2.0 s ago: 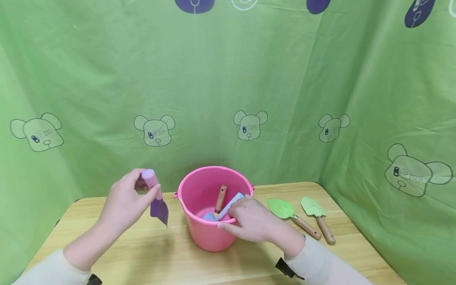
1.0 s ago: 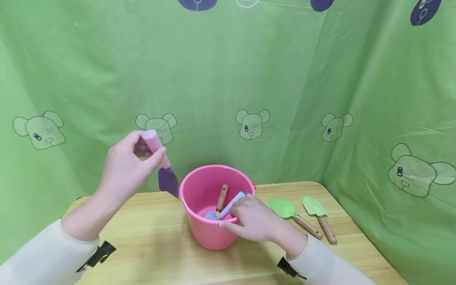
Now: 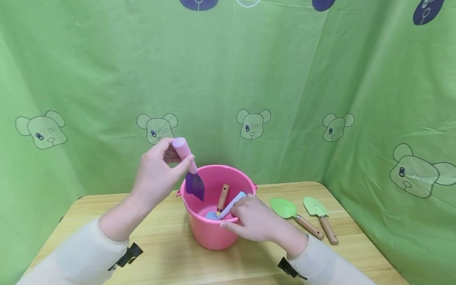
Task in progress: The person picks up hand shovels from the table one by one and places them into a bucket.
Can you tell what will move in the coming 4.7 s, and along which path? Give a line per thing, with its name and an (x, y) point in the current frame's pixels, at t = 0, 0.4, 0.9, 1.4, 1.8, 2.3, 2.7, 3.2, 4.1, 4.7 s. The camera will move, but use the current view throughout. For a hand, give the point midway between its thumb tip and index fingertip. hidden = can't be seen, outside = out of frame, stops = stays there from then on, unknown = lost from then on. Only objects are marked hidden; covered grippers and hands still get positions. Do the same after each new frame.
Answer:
purple shovel with pink handle: (192, 169) (199, 180) (200, 189) (205, 198) (206, 202) (209, 206) (212, 208) (216, 206) (220, 204) (221, 205)
left hand: (201, 156) (207, 165) (211, 174) (216, 185) (218, 188) (222, 195) (226, 195) (230, 191) (238, 191) (238, 192)

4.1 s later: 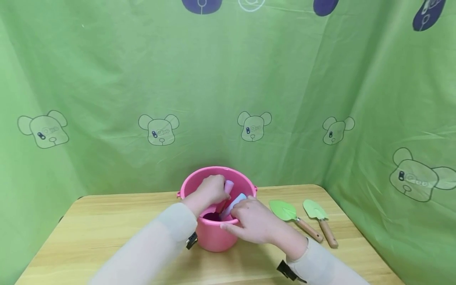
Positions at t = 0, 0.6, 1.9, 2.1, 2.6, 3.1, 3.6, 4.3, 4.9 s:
left hand: (239, 193) (238, 194) (238, 176) (237, 175) (229, 185) (222, 199) (221, 212) (223, 221) (223, 222)

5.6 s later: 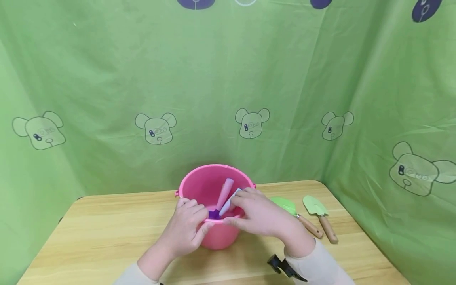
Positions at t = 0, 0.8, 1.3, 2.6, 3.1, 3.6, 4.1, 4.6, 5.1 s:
right hand: (237, 217) (266, 198) (282, 197) (307, 211) (307, 215) (310, 216) (310, 217) (311, 220) (310, 216)

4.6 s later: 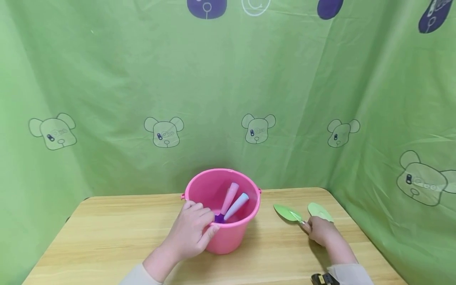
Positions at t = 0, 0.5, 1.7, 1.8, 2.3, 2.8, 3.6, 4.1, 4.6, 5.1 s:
green pointed shovel with wooden handle: (301, 221) (300, 218) (290, 210) (289, 210) (285, 211) (283, 214) (280, 218) (281, 213) (282, 207) (284, 199)
right hand: (316, 227) (315, 223) (307, 213) (305, 213) (301, 212) (295, 213) (292, 217) (294, 212) (295, 207) (298, 199)

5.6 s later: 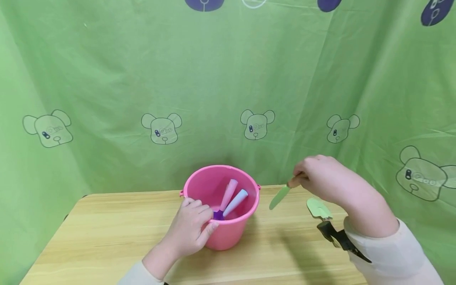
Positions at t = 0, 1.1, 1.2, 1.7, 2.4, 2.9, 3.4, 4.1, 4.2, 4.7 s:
green pointed shovel with wooden handle: (287, 187) (278, 164) (275, 164) (260, 169) (245, 176) (236, 182) (227, 190) (222, 196) (222, 197) (221, 202)
right hand: (302, 185) (293, 164) (291, 164) (278, 167) (264, 173) (252, 179) (243, 187) (237, 190) stops

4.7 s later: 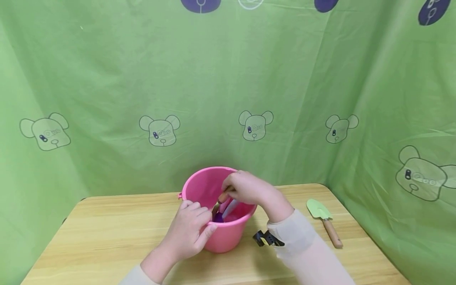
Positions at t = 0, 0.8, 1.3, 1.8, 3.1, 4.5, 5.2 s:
green pointed shovel with wooden handle: (219, 203) (216, 208) (219, 210) (223, 213) stops
right hand: (235, 193) (233, 199) (235, 204) (238, 209) (241, 210) (243, 202) (256, 196)

